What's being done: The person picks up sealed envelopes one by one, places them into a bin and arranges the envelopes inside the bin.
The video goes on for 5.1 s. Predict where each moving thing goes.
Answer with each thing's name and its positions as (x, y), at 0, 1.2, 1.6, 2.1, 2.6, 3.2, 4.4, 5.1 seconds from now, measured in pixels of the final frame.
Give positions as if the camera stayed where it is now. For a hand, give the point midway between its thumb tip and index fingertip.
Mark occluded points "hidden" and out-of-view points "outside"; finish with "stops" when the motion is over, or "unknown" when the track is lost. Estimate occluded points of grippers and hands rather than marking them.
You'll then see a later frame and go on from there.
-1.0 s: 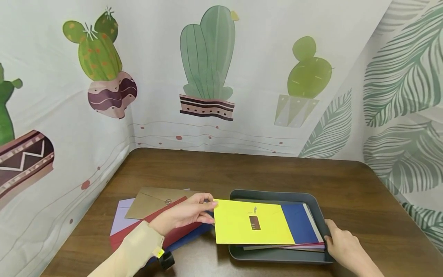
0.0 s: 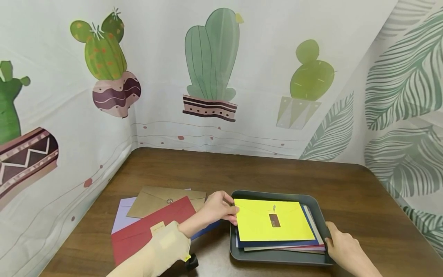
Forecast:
red envelope: (153, 228) (153, 228) (153, 228) (153, 228) (156, 229) (162, 222) (169, 216) (183, 213)
left hand: (232, 206) (185, 200) (160, 210) unknown

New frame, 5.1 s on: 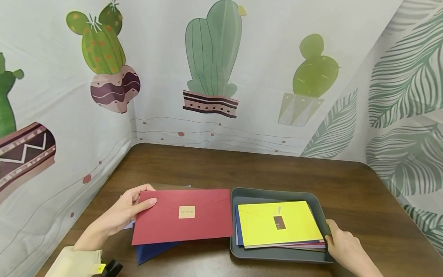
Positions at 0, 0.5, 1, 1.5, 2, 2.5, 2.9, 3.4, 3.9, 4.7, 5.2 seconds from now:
red envelope: (183, 215) (191, 218) (200, 217) (208, 215) (214, 218) (222, 214) (226, 211) (231, 217) (241, 220) (254, 220) (263, 220)
left hand: (152, 200) (159, 200) (168, 201) (173, 197) (177, 196) (183, 197) (185, 199) (188, 203) (200, 203) (214, 201) (224, 200)

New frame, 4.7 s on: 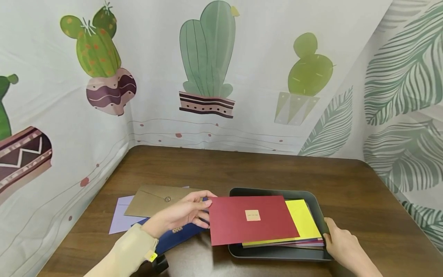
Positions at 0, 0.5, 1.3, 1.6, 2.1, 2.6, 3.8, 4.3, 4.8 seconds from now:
red envelope: (252, 219) (260, 219) (267, 221) (274, 223) (276, 221) (278, 225) stops
left hand: (211, 201) (221, 200) (230, 202) (232, 207) (234, 202) (208, 193) (150, 188) (145, 189) (133, 190)

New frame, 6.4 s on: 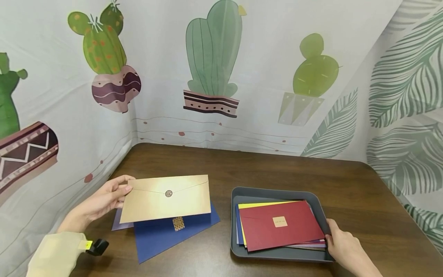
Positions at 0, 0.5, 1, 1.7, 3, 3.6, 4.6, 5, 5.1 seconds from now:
gold envelope: hidden hidden hidden (187, 209) (202, 213) (210, 211) (225, 211) (232, 213) (234, 215)

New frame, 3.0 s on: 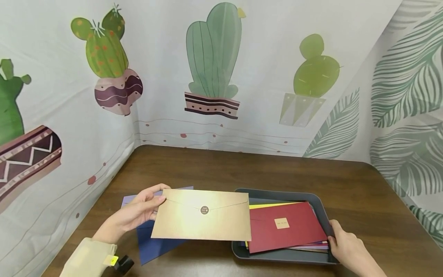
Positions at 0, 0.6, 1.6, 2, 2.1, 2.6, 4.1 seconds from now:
gold envelope: (203, 215) (211, 213) (226, 213) (234, 215) (236, 216) (243, 217) (266, 219)
left hand: (163, 196) (171, 195) (187, 199) (193, 202) (194, 203) (203, 205) (228, 203)

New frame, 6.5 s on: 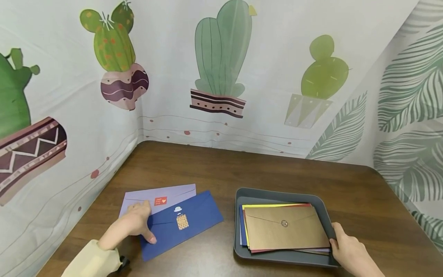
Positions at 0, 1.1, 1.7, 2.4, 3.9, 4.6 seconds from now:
blue envelope with patterned sticker: (180, 224) (178, 206) (181, 194) (203, 204) (242, 210) (261, 212)

